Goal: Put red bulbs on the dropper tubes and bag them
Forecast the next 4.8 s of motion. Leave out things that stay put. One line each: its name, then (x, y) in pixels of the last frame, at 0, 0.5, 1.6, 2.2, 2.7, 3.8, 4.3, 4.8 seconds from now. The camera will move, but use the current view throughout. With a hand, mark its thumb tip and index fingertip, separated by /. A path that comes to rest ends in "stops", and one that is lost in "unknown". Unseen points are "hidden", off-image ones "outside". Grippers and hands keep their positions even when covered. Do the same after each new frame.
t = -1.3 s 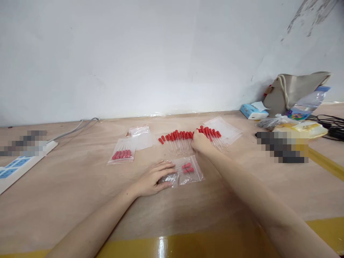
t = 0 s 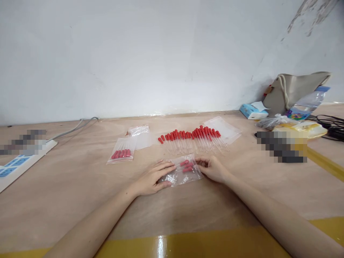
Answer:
dropper with red bulb: hidden hidden (207, 146) (213, 151) (206, 157) (183, 166) hidden hidden
right hand: (194, 167)/(191, 164) (198, 151)/(198, 151) (204, 145)/(212, 130) (211, 147)/(221, 142) (207, 152)/(213, 151) (192, 166)/(191, 162) (196, 144)/(195, 144) (190, 140)/(191, 135)

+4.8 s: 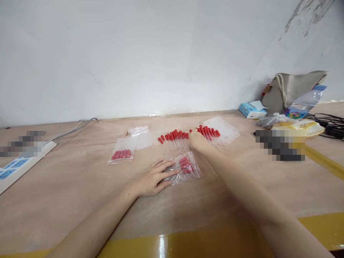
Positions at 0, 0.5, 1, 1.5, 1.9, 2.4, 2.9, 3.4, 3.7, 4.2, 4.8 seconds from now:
clear zip bag: (182, 168) (182, 168) (182, 168) (182, 168) (182, 168) (182, 168) (181, 168) (182, 170) (185, 160) (162, 159) (130, 150)
dropper with red bulb: (190, 140) (210, 151) (206, 155) (204, 157) (201, 162) (184, 171) hidden hidden hidden hidden hidden
right hand: (190, 139)/(191, 135) (208, 150)/(215, 138) (203, 155)/(210, 146) (204, 156)/(209, 151) (203, 163)/(208, 161) (196, 169)/(195, 162) (194, 163)/(194, 160) (192, 165)/(196, 166) (196, 159)/(190, 155) (187, 181)/(186, 179) (193, 168)/(194, 169)

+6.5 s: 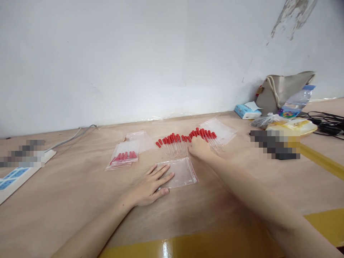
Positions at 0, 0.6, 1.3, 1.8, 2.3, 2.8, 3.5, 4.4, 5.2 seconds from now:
clear zip bag: (176, 173) (177, 173) (182, 173) (183, 173) stops
dropper with red bulb: (189, 145) (206, 148) (202, 156) (186, 170) (183, 172) stops
dropper with red bulb: hidden hidden hidden hidden hidden (188, 143) (205, 154) (187, 168) (182, 168)
right hand: (192, 145)/(192, 143) (200, 143)/(203, 136) (206, 153)/(208, 151) (195, 170)/(191, 167) (200, 151)/(198, 151) (189, 140)/(190, 134) (205, 152)/(212, 147) (197, 166)/(194, 164) (185, 142)/(185, 135)

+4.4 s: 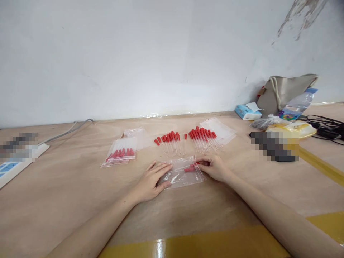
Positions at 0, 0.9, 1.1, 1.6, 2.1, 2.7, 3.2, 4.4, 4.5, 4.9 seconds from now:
dropper with red bulb: (185, 142) (185, 141) (190, 139) (209, 151) (205, 154) (184, 166) (181, 166) hidden hidden hidden
dropper with red bulb: hidden hidden hidden hidden hidden hidden hidden (188, 138) (196, 140) (207, 155)
left hand: (170, 182)/(174, 166) (170, 183)/(174, 169) (170, 182)/(172, 172) (169, 182)/(171, 175) (170, 182)/(171, 174) (170, 182)/(172, 165) (170, 182)/(172, 165) (169, 182)/(178, 174) stops
right hand: (196, 166)/(193, 164) (184, 141)/(184, 134) (191, 139)/(192, 128) (209, 149)/(216, 143) (207, 151)/(212, 148) (195, 161)/(191, 160) (193, 161)/(191, 162) (189, 136)/(190, 127) (197, 137)/(200, 125) (206, 152)/(211, 144)

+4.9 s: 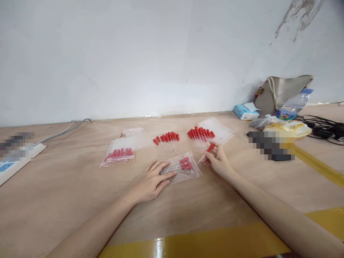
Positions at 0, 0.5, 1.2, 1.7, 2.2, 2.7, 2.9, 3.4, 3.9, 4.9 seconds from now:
dropper with red bulb: (206, 154) (204, 158) (185, 171) (181, 172) (181, 172) (181, 172) (181, 172) (181, 172) hidden hidden
dropper with red bulb: hidden hidden hidden hidden (202, 137) (206, 134) (211, 148) (206, 159) (196, 170) (185, 173)
right hand: (205, 152)/(210, 144) (206, 154)/(208, 152) (196, 167)/(196, 162) (198, 157)/(197, 155) (196, 128)/(198, 127) (208, 121)/(209, 119) (217, 134)/(218, 133) (213, 150)/(214, 150) (206, 170)/(204, 166) (196, 170)/(200, 172)

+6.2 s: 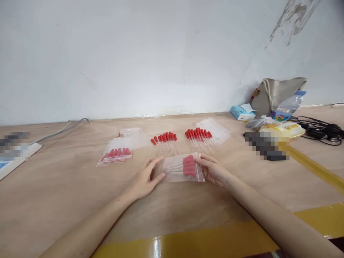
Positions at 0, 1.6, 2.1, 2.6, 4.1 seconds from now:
clear zip bag: (183, 168) (131, 146) stops
clear zip bag: (132, 136) hidden (131, 125) (171, 172) (175, 174)
right hand: (196, 159)/(193, 158) (194, 162)/(194, 162) (192, 170)/(185, 165) (193, 159)/(188, 158) (213, 143)/(213, 144)

